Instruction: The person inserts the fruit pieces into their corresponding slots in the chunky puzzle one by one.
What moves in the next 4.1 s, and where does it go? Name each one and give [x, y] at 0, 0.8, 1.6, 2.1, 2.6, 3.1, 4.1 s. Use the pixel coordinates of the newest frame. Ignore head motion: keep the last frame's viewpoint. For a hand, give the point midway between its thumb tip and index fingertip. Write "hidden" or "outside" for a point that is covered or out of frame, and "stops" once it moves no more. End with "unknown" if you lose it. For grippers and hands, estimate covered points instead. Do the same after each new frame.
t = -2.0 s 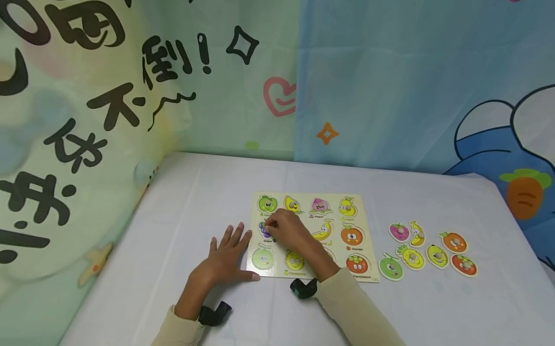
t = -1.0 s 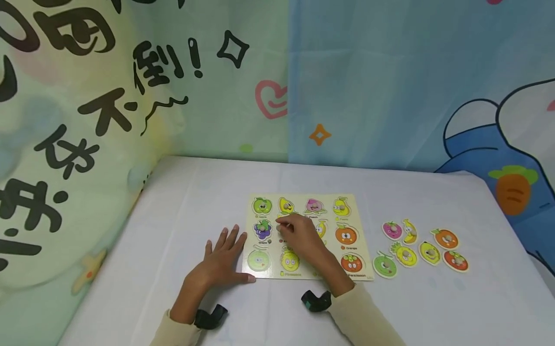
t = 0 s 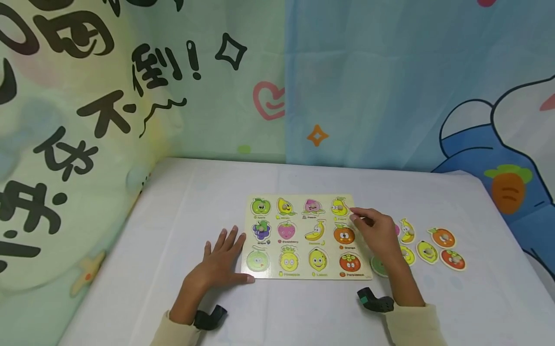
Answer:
pink strawberry puzzle piece: [396, 230] [389, 230] [385, 230] [366, 220] [330, 220] [301, 221] [286, 230]
right hand: [360, 211] [398, 223] [393, 225] [374, 216] [339, 216] [310, 219] [295, 227]

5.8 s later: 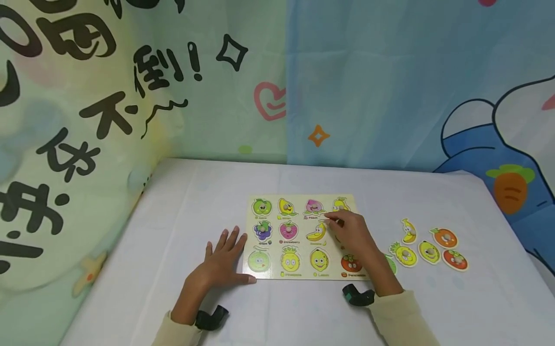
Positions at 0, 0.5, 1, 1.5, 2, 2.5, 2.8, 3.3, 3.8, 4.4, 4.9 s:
yellow banana puzzle piece: [410, 232] [410, 232] [410, 232] [410, 232] [406, 230] [392, 223] [376, 220] [343, 224] [319, 233] stops
right hand: [335, 217] [365, 217] [411, 219] [424, 226] [414, 229] [399, 220] [382, 218] [350, 222] [330, 229] stops

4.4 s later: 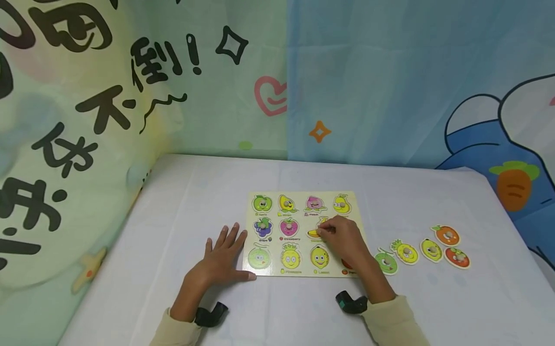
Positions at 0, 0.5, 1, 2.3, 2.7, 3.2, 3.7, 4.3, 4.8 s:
orange fruit puzzle piece: [447, 235] [447, 235] [447, 235] [447, 235] [447, 235] [447, 235] [447, 235] [446, 234] [435, 225]
right hand: [327, 228] [327, 227] [332, 225] [407, 218] [438, 222] [465, 228] [458, 229] [456, 231] [443, 222]

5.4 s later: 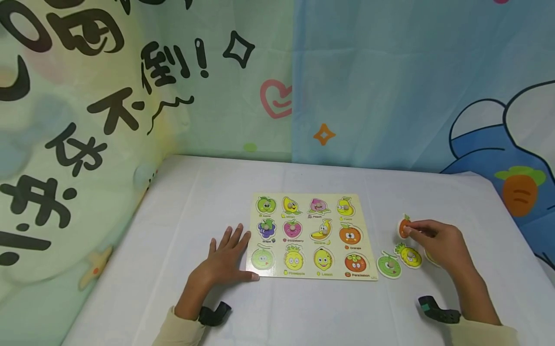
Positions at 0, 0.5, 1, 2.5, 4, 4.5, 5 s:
orange fruit puzzle piece: [405, 228] [381, 227] [360, 230] [350, 234] stops
right hand: [413, 226] [389, 225] [367, 227] [356, 230] [393, 256] [396, 258] [397, 254]

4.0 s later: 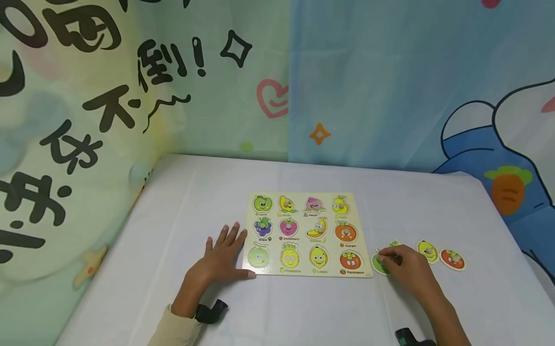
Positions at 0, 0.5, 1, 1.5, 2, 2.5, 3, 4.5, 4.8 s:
green melon puzzle piece: [382, 263] [383, 260] [384, 258] [368, 252] [316, 249] [284, 251] [262, 254] stops
right hand: [387, 253] [390, 255] [391, 252] [376, 246] [325, 244] [293, 247] [273, 249] [269, 251] [268, 250]

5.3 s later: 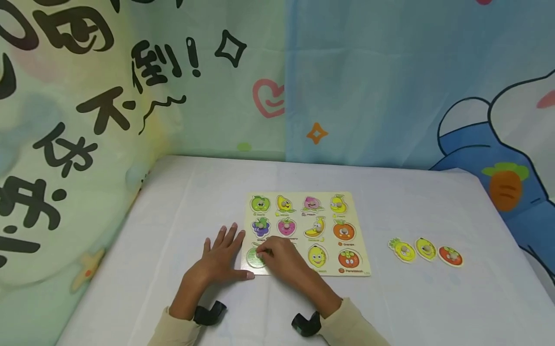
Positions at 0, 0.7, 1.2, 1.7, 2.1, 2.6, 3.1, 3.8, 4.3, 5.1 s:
yellow pineapple puzzle piece: [403, 251] [403, 251] [403, 251] [403, 251] [403, 251] [403, 251] [402, 248] [384, 233] [352, 235] [300, 250]
right hand: [269, 249] [298, 232] [338, 221] [378, 223] [400, 231] [407, 245] [408, 244] [392, 230] [362, 232] [311, 246]

